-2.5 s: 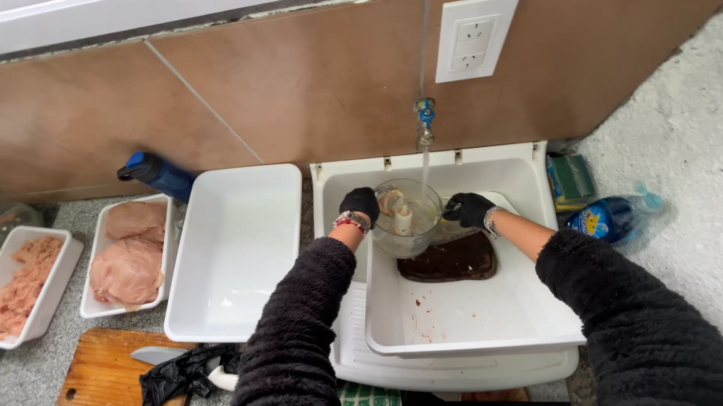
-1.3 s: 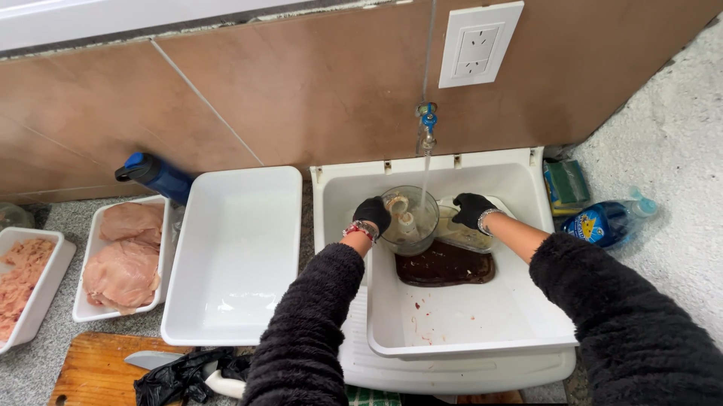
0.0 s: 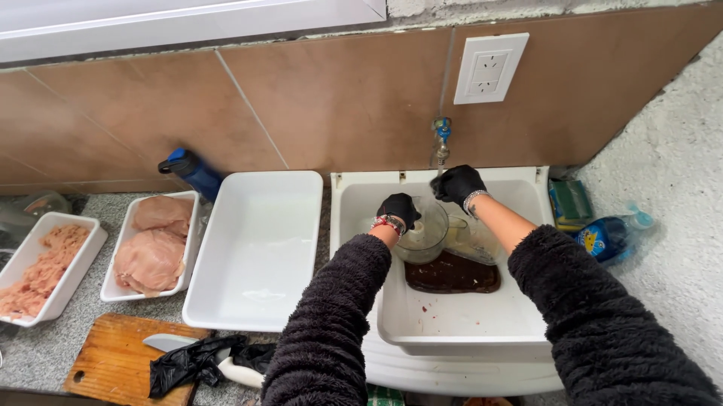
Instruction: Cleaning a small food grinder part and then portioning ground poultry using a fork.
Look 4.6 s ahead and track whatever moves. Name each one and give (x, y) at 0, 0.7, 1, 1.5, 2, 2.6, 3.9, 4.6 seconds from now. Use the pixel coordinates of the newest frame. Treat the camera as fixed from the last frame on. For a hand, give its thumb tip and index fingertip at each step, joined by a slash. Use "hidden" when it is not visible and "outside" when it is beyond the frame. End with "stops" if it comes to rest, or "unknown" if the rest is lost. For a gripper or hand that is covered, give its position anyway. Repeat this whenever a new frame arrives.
left hand: (420, 216)/(409, 214) (425, 188)/(422, 198) (437, 177)/(444, 180) (446, 202)/(430, 196) (417, 176)/(426, 193) (409, 182)/(428, 189) (422, 207)/(445, 221) (415, 223)/(413, 212)
right hand: (434, 178)/(428, 184) (436, 185)/(437, 186) (451, 189)/(445, 185) (455, 190)/(454, 193) (444, 171)/(441, 174) (435, 193)/(412, 195) (434, 234)/(427, 218) (476, 197)/(476, 190)

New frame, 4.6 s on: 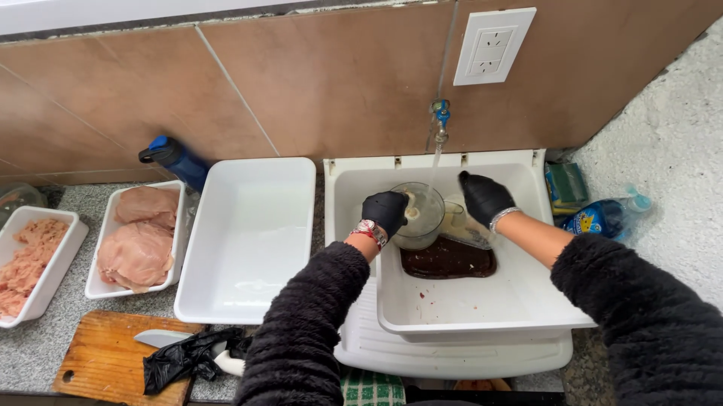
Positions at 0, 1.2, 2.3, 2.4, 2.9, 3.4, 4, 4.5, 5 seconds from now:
left hand: (404, 220)/(402, 208) (439, 176)/(430, 183) (436, 256)/(434, 253) (443, 273)/(440, 268) (464, 255)/(464, 220) (434, 277)/(433, 262) (195, 331)/(193, 299) (62, 346)/(61, 331) outside
right hand: (465, 191)/(465, 184) (448, 175)/(445, 173) (441, 131)/(433, 115) (438, 128)/(430, 115) (441, 140)/(454, 116) (454, 232)/(451, 198) (168, 334)/(160, 312) (61, 348)/(52, 321) outside

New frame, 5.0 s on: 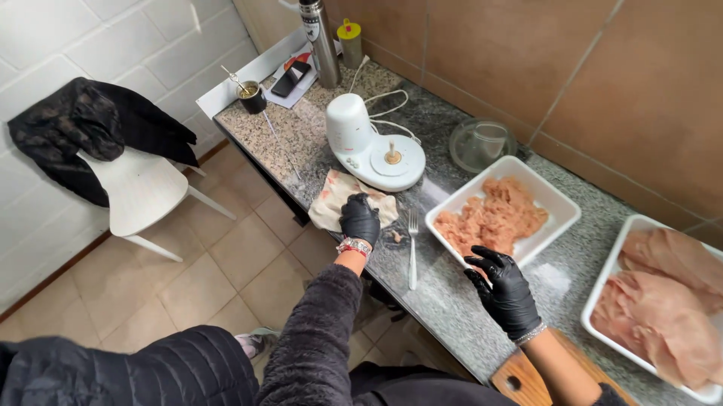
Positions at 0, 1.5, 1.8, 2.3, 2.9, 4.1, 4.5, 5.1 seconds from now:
off-white striped cloth: (345, 201) (318, 185) (320, 170) (307, 200) (340, 187) (326, 180) stops
left hand: (376, 209)/(366, 195) (321, 175)/(330, 169) (295, 176)/(336, 194) (309, 205)/(326, 194) (336, 182)/(342, 178) (348, 144)/(361, 122) (349, 142)/(362, 119) (389, 181)/(406, 163)
right hand: (469, 276)/(467, 260) (331, 174)/(329, 162) (306, 197)/(291, 177) (334, 170)/(320, 181) (356, 211)/(368, 196) (384, 200)/(390, 176) (381, 199)/(397, 186) (387, 207)/(399, 185)

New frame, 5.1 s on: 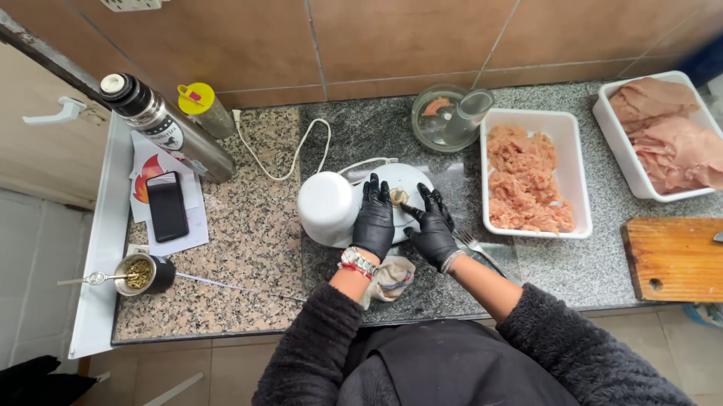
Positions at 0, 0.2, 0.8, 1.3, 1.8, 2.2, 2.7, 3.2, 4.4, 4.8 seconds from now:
small scrap of ground poultry: (401, 200) (411, 200) (412, 193) (419, 191) (408, 198) (427, 197) (466, 220) (637, 261) outside outside
left hand: (382, 209)/(380, 179) (380, 212)/(390, 185) (388, 228)/(387, 196) (396, 237)/(401, 212) (375, 250)/(367, 227) (372, 235)/(379, 222) (391, 217)/(424, 217) (554, 236)/(589, 246) outside outside
right hand: (408, 233)/(400, 205) (420, 224)/(415, 198) (422, 214)/(410, 193) (432, 210)/(418, 191) (431, 205)/(409, 202) (442, 209)/(424, 198) (481, 232)/(465, 219) (647, 296)/(635, 261) outside outside

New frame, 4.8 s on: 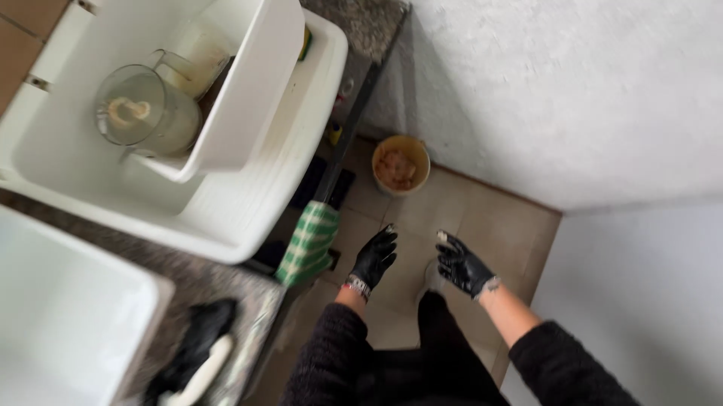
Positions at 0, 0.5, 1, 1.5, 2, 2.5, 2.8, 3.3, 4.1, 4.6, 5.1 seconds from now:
small scrap of ground poultry: (442, 236) (447, 206) (426, 206) hidden hidden hidden hidden hidden hidden hidden hidden
left hand: (387, 246)/(393, 235) (412, 232)/(411, 214) (426, 226)/(416, 202) (414, 223)/(411, 212) (389, 237)/(413, 229) outside outside outside outside outside outside
right hand: (444, 258)/(441, 233) (453, 231)/(445, 206) (437, 219)/(425, 202) (442, 219)/(431, 204) (437, 230)/(423, 218) (353, 377)/(336, 372) outside outside outside outside outside

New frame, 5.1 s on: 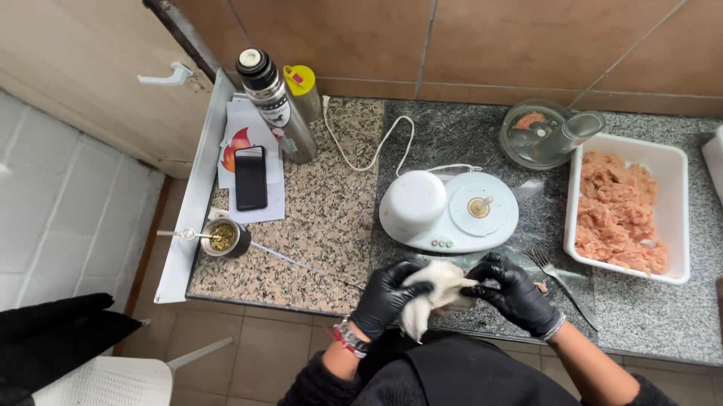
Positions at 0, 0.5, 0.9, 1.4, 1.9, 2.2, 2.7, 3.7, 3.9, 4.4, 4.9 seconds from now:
off-white striped cloth: (435, 291) (421, 293) (398, 295) (373, 279) (406, 179) (383, 174) (409, 202) (406, 197) (398, 211) (417, 279) (445, 188)
left hand: (425, 286)/(427, 270) (403, 308)/(394, 267) (350, 300)/(340, 285) (371, 279)/(364, 264) (446, 209)/(458, 185) (453, 191)/(452, 171) (414, 162)/(410, 160) (413, 154)/(417, 145) (385, 177)/(387, 167) (412, 241)/(403, 228) (405, 158)/(388, 133)
right hand: (473, 292)/(468, 278) (472, 270)/(458, 258) (441, 291)/(425, 272) (424, 273)/(425, 225) (416, 224)/(422, 181) (405, 219)/(409, 191) (415, 215)/(422, 188) (422, 218)/(438, 173) (427, 200)/(435, 169) (451, 253)/(457, 226) (447, 189)/(443, 167)

